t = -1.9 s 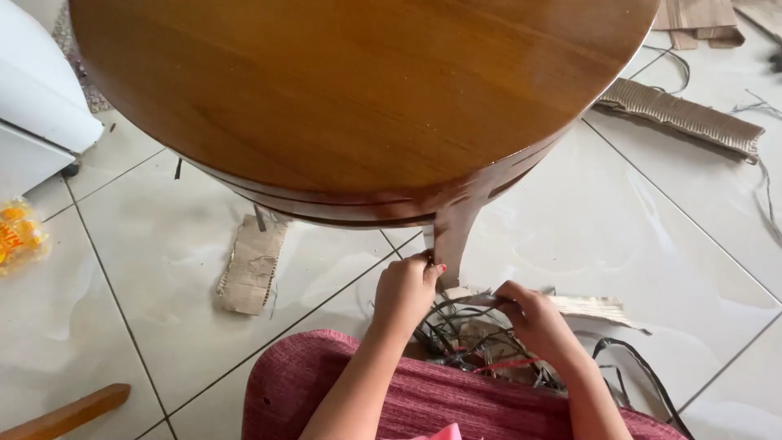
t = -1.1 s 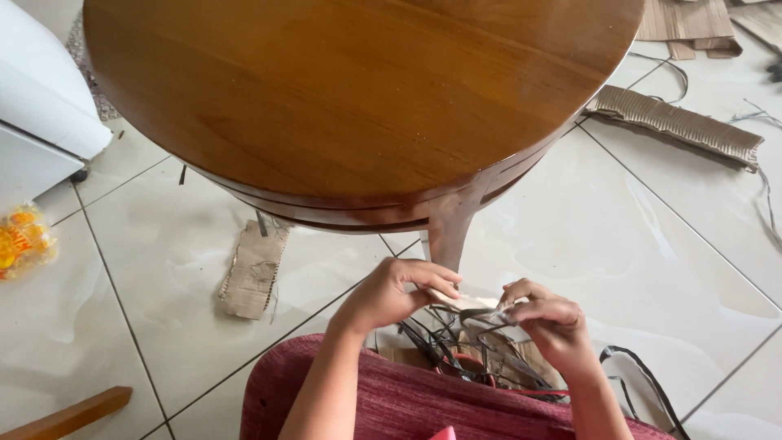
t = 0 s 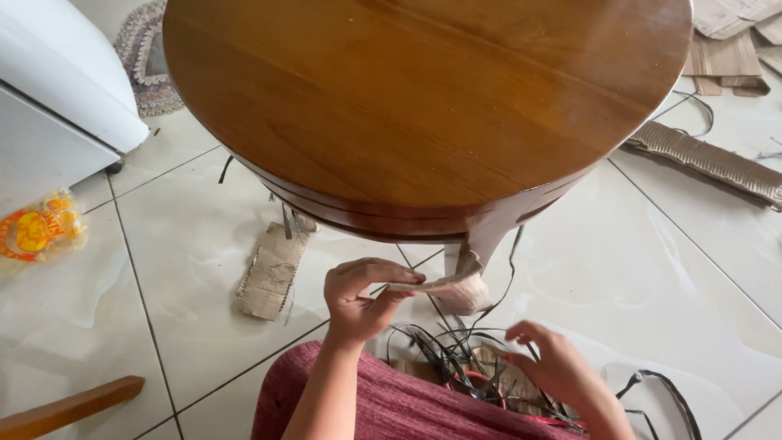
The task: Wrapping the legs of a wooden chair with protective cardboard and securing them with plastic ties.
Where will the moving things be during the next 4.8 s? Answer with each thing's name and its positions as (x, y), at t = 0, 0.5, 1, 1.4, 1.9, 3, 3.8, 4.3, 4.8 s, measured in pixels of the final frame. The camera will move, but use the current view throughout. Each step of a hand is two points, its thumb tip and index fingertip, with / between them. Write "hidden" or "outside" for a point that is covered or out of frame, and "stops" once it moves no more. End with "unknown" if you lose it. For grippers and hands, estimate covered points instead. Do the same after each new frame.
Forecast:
corrugated cardboard strip: (457, 291) (460, 279) (470, 282) (468, 277) (466, 276) (466, 276) (450, 288) (454, 274) (467, 258)
black plastic tie: hidden hidden hidden hidden (488, 301) (526, 293) (462, 311) (424, 256) (468, 288)
left hand: (413, 290)/(412, 280) (421, 278)/(418, 277) (448, 277)/(450, 276) (462, 275)/(432, 258) (429, 352)/(394, 332) (424, 244)/(427, 244) (455, 270)/(450, 260) (418, 270)/(410, 250) (471, 311)/(490, 313)
right hand: (505, 355)/(507, 341) (462, 338)/(462, 330) (465, 344)/(467, 343) (469, 330)/(471, 319) (479, 320)/(483, 313) (523, 250)/(518, 236) (486, 285)/(480, 263) (472, 281)/(451, 256) (465, 287)/(459, 286)

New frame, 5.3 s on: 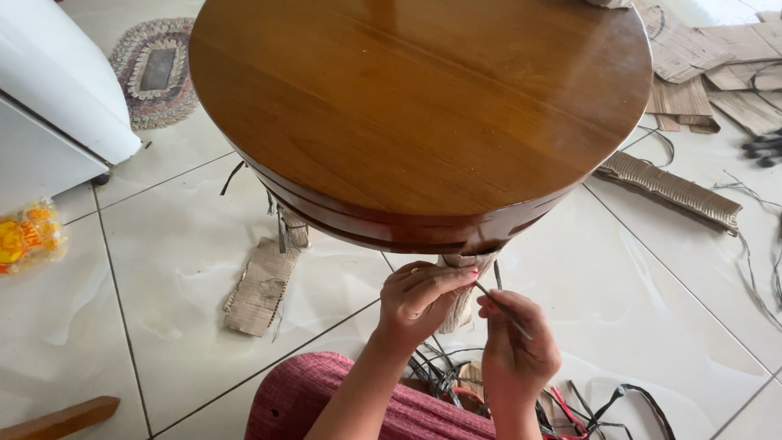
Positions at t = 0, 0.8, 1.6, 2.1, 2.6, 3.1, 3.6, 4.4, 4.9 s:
corrugated cardboard strip: (464, 287) (467, 268) (427, 282) stops
black plastic tie: (489, 295) (478, 292) (481, 280) (469, 284) (485, 290) (485, 285) (476, 280) (468, 274) (462, 278)
left hand: (467, 277)/(471, 276) (479, 288)/(484, 284) (474, 294)/(485, 300) (468, 299)/(480, 297) (464, 287)/(480, 294) (469, 293)/(473, 297) (456, 284)/(449, 296) (437, 272)/(437, 273) (448, 258)/(450, 278)
right hand: (492, 307)/(495, 298) (500, 289)/(496, 282) (501, 297)/(486, 274) (489, 280)/(496, 297) (511, 279)/(490, 274) (528, 279)/(503, 281) (517, 296)/(500, 304) (504, 291)/(487, 296) (480, 321)/(466, 318)

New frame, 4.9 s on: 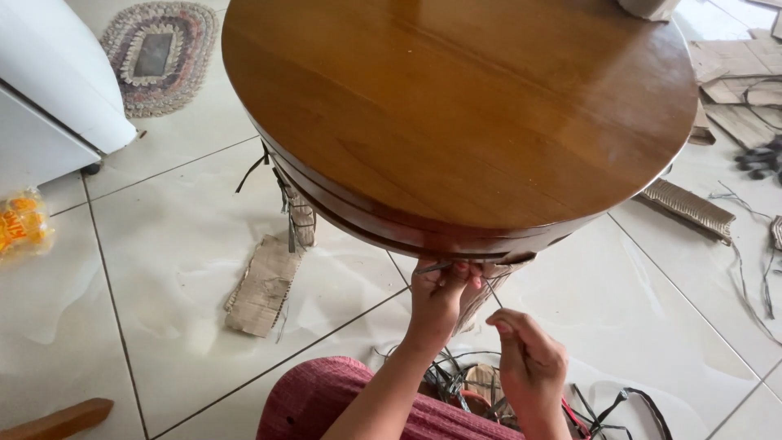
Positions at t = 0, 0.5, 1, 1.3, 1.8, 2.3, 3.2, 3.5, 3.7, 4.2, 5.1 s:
black plastic tie: (485, 281) (477, 275) (480, 284) (494, 288) (497, 298) (491, 280) (480, 277) stops
left hand: (472, 261)/(474, 281) (466, 269)/(458, 261) (484, 289)/(488, 291) (491, 294)/(482, 283) (481, 296)/(488, 286) (483, 285)/(483, 276) (474, 289)/(457, 294) (470, 290)/(461, 284) (469, 291)/(456, 289) (474, 292)/(437, 276) (450, 280)/(420, 256)
right hand: (502, 325)/(488, 322) (497, 298)/(493, 287) (499, 295)/(498, 288) (511, 320)/(512, 327) (525, 313)/(529, 296) (493, 295)/(490, 296) (495, 289)/(488, 283) (496, 290)/(485, 284) (498, 291)/(483, 285) (489, 292)/(484, 292) (512, 284)/(532, 281)

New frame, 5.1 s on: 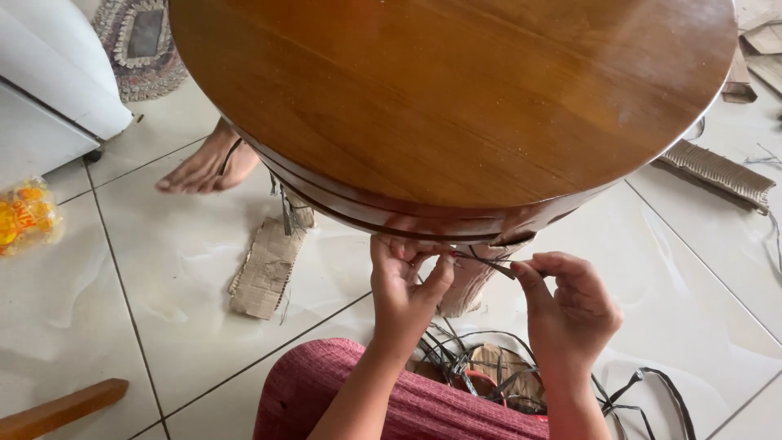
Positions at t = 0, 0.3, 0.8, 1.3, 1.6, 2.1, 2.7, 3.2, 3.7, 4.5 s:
black plastic tie: hidden hidden hidden hidden (501, 334) (521, 332) (489, 312) hidden hidden (508, 320)
left hand: (449, 264)/(415, 239) (439, 273)/(432, 266) (446, 337)/(434, 325) (447, 334)/(444, 325) (464, 337)/(454, 321) (515, 336)/(511, 326) outside outside outside (494, 351)/(486, 322)
right hand: (516, 266)/(539, 263) (523, 309)/(533, 291) (478, 348)/(481, 342) (468, 353)/(466, 350) (506, 324)/(503, 317) (518, 323)/(516, 312) (530, 344)/(524, 335) (524, 374)/(515, 370) (488, 364)/(504, 367) (540, 308)/(524, 309)

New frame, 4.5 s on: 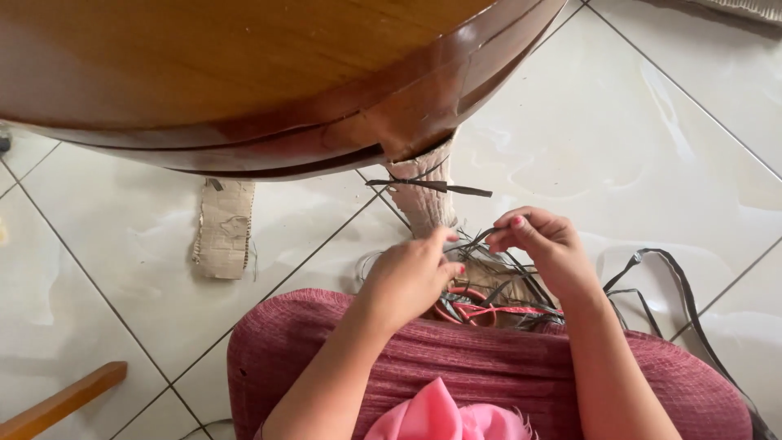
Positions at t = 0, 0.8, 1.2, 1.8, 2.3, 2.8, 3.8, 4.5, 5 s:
black plastic tie: (480, 237) (454, 244) (534, 188) (464, 171) (406, 156) (393, 205) hidden (463, 200) (460, 207)
left hand: (463, 276)/(454, 245) (425, 240)/(427, 254) (394, 223)/(372, 196) (403, 171)/(412, 158) (390, 167)/(394, 163) (380, 225)/(379, 225) (452, 248)/(457, 245) (432, 212)/(436, 198) (409, 222)/(436, 202)
right hand: (514, 218)/(498, 222) (496, 257)/(491, 258) (555, 208)/(557, 220) (469, 142)/(459, 150) (475, 147)/(469, 146) (430, 200)/(468, 166) (481, 210)/(453, 224) (466, 220)/(467, 210) (408, 246)/(409, 258)

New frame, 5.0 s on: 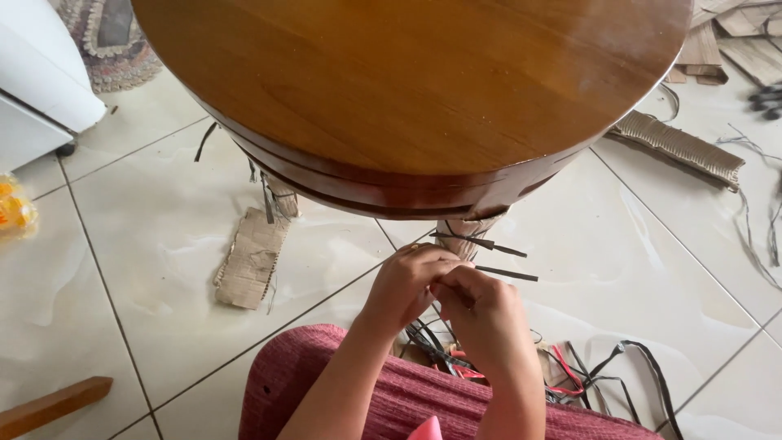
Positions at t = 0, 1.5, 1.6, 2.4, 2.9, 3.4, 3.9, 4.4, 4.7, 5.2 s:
black plastic tie: (489, 270) (455, 281) (455, 280) (466, 278) (457, 272) (454, 259) (457, 257) (457, 259) (462, 263) (464, 272)
left hand: (441, 277)/(467, 264) (450, 290)/(458, 287) (444, 291)/(457, 288) (445, 287)/(443, 286) (429, 268)/(436, 273) (414, 236)/(425, 249) (425, 232)/(430, 248) (451, 259)/(449, 255) (450, 258)/(459, 256) (451, 270)/(460, 263)
right hand: (442, 296)/(442, 306) (468, 285)/(481, 263) (469, 286)/(482, 265) (477, 282)/(480, 268) (472, 281)/(459, 278) (481, 286)/(464, 290) (479, 265)/(464, 270) (482, 263)/(463, 266) (485, 264)/(465, 267) (460, 294)/(436, 285)

